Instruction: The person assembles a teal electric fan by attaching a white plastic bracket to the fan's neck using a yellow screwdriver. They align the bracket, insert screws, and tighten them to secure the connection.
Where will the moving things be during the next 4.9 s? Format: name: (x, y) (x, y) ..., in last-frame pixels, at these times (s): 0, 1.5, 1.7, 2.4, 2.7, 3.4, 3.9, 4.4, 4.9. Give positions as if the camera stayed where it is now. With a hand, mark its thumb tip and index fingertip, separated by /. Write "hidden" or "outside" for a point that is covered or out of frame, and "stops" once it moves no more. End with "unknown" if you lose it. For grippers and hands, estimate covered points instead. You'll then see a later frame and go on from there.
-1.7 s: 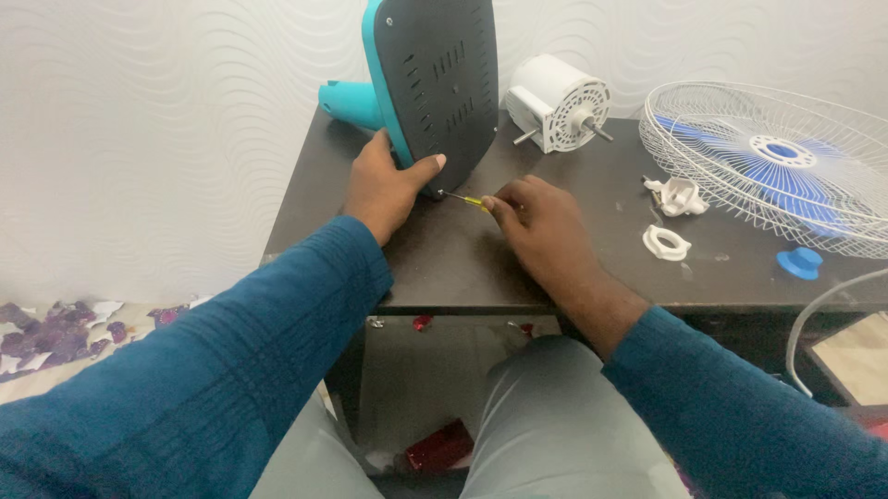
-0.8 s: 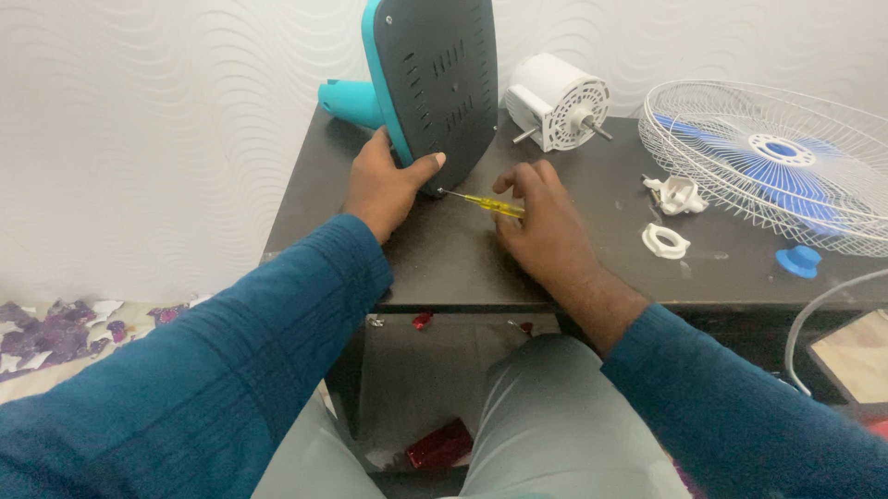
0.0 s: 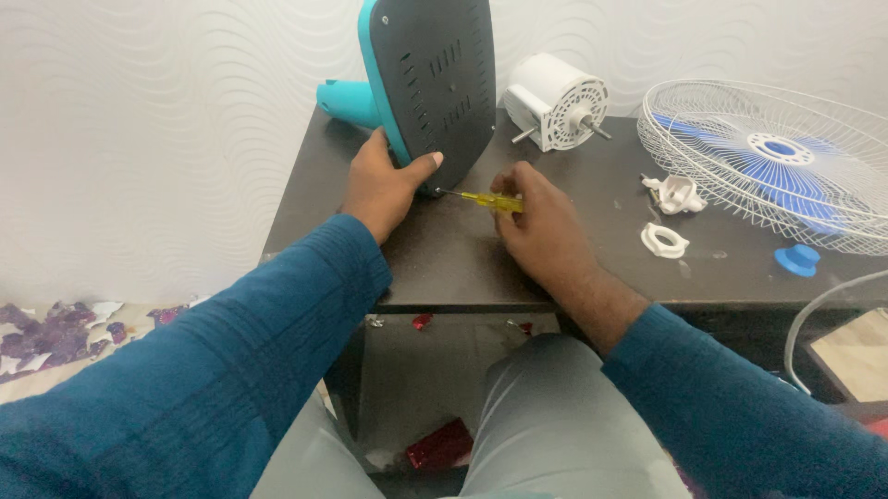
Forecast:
right hand: (494, 201)/(503, 183) (496, 203)/(501, 189) (487, 204)/(498, 193) (483, 206)/(498, 205) (478, 212)/(496, 201) (477, 207)/(492, 203) (486, 209)/(494, 196) (481, 203)/(492, 204) (486, 204)/(496, 192)

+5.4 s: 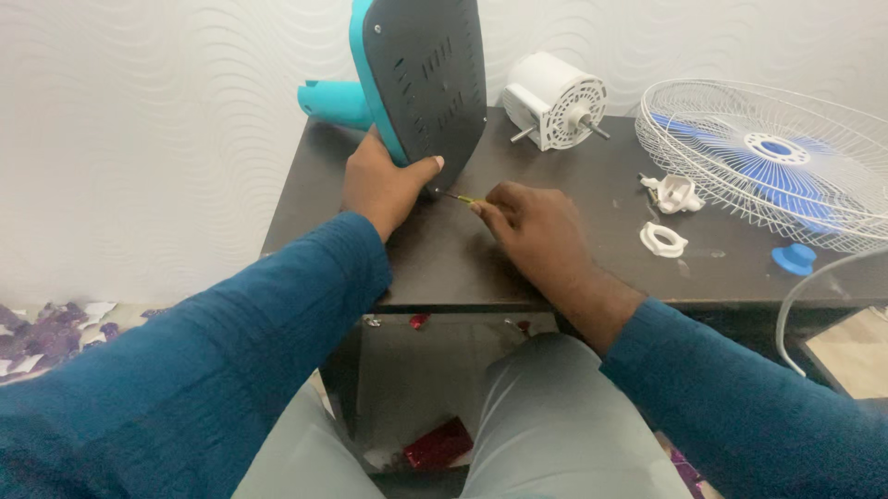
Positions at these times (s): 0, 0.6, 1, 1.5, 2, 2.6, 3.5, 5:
teal fan base with neck: (415, 87) (391, 76) (411, 84) (409, 83) (399, 80) (415, 91) stops
yellow screwdriver: (477, 204) (466, 194) (458, 198) (451, 199) (448, 202) (448, 211) stops
left hand: (437, 159)/(410, 129) (420, 136)/(388, 122) (421, 138)/(408, 130) (421, 136)/(414, 130) (416, 134)/(407, 127) (424, 142)/(412, 132) (429, 139)/(415, 127) (429, 144)/(410, 136)
right hand: (476, 208)/(492, 210) (470, 207)/(482, 191) (463, 202)/(471, 202) (455, 201)/(468, 208) (446, 212)/(462, 213) (451, 219)/(461, 217) (444, 217)/(464, 212) (443, 216)/(448, 206)

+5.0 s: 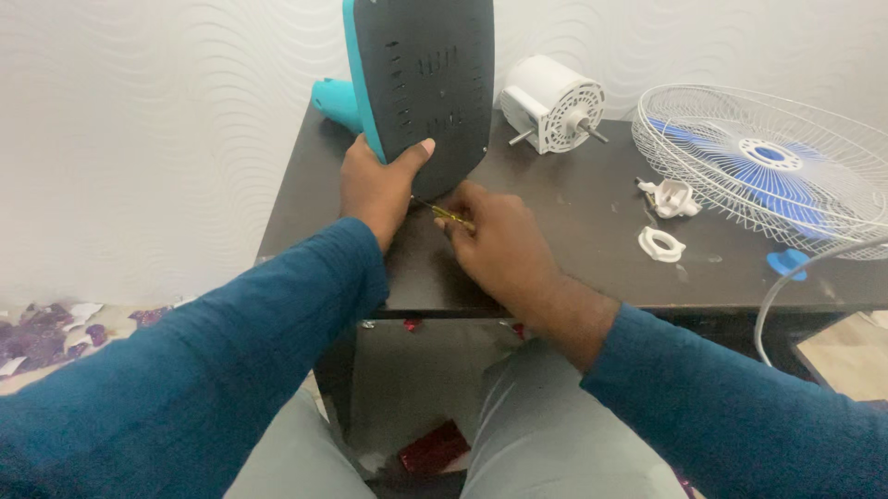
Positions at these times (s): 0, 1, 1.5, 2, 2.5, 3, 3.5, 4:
teal fan base with neck: (415, 91) (386, 85) (435, 122) (440, 149) (430, 150) (421, 156) (417, 159) (414, 158)
yellow screwdriver: (452, 216) (548, 197) (577, 196) (576, 203) stops
left hand: (427, 146)/(408, 138) (409, 144)/(382, 131) (399, 164)/(393, 126) (377, 165)/(390, 132) (347, 184)/(371, 127) (341, 162)/(356, 129) (376, 159)/(363, 139) (395, 167)/(380, 141)
right hand: (441, 218)/(447, 209) (556, 207)/(555, 185) (565, 210)/(568, 199) (567, 212)/(575, 197) (552, 205)/(556, 167) (480, 214)/(481, 166) (468, 198)/(473, 182) (478, 195)/(472, 178)

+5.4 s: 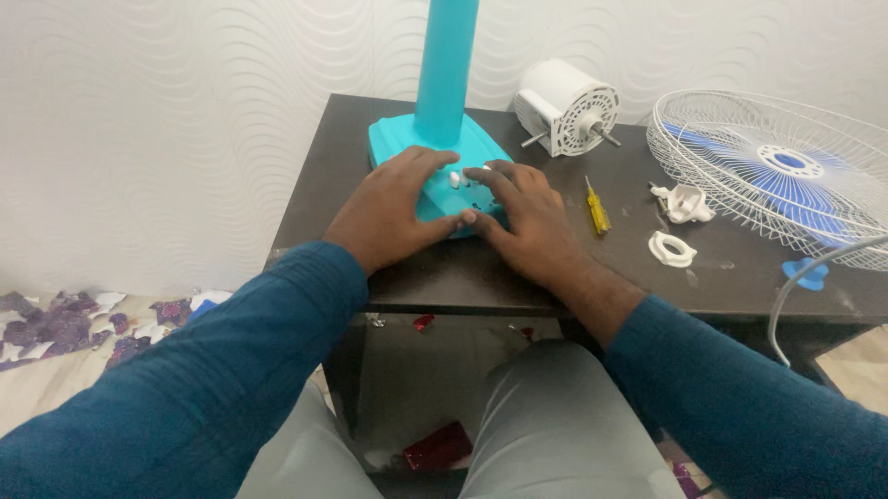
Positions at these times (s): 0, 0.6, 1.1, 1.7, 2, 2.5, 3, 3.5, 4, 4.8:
left hand: (462, 219)/(452, 159) (463, 216)/(452, 180) (462, 217)/(454, 161) (464, 231)/(458, 171) (463, 229)/(455, 153) (462, 237)/(456, 165) (464, 235)/(453, 162) (465, 229)/(444, 146) (467, 233)/(448, 143) (465, 229)/(448, 152)
right hand: (469, 218)/(468, 174) (461, 218)/(467, 181) (464, 215)/(475, 170) (464, 210)/(495, 150) (462, 209)/(486, 167) (467, 191)/(479, 169) (484, 185)/(479, 177) (465, 195)/(459, 168) (469, 192)/(467, 169) (466, 187)/(476, 165)

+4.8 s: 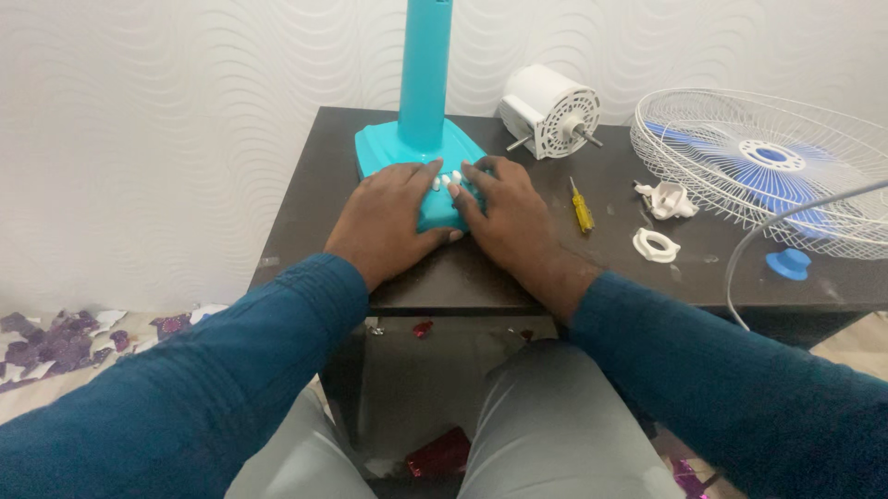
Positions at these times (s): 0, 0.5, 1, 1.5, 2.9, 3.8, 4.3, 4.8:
teal fan base with neck: (420, 150) (420, 149) (423, 145) (423, 147) (412, 150) (387, 105) (404, 83) (398, 86)
left hand: (456, 233)/(437, 158) (457, 184)/(438, 177) (459, 178)/(443, 173) (451, 183)/(430, 176) (427, 40)/outside (424, 51)/(426, 4) (444, 148)/(470, 110) (430, 178)/(453, 109)
right hand: (457, 192)/(466, 170) (468, 188)/(466, 164) (469, 184)/(472, 164) (470, 184)/(473, 159) (478, 173)/(483, 157) (483, 177)/(485, 163) (488, 173)/(492, 157) (471, 178)/(474, 159)

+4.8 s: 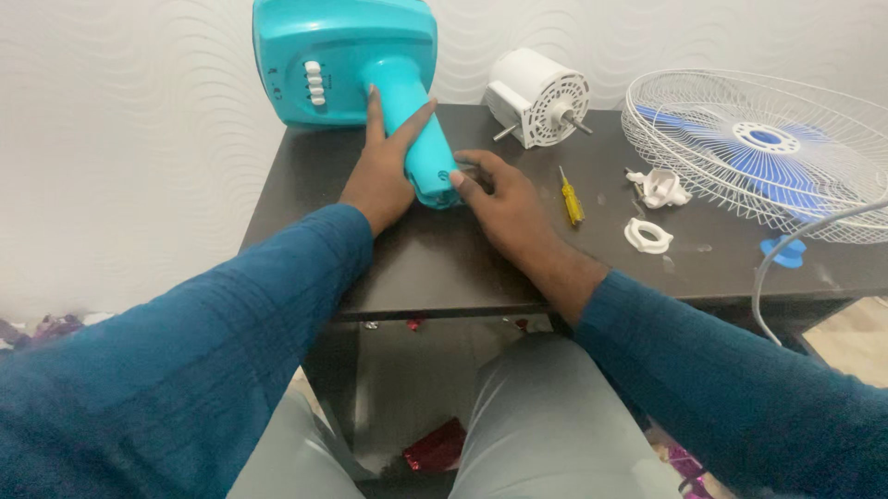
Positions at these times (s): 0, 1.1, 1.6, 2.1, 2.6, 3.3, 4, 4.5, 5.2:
white plastic neck bracket: (663, 189) (663, 189) (662, 188) (664, 185) (537, 162) (448, 215) (436, 217) (438, 214) (446, 207)
left hand: (412, 176)/(433, 105) (431, 142)/(416, 125) (434, 142)/(417, 127) (432, 139)/(413, 127) (424, 132)/(420, 123) (422, 132)/(421, 131) (418, 128)/(419, 130) stops
right hand: (452, 176)/(456, 156) (579, 143)/(586, 131) (664, 175)/(693, 185) (680, 174)/(697, 177) (569, 168)/(569, 162) (491, 220)/(495, 201) (472, 218)/(478, 203) (472, 216)/(480, 200) (473, 203)/(482, 191)

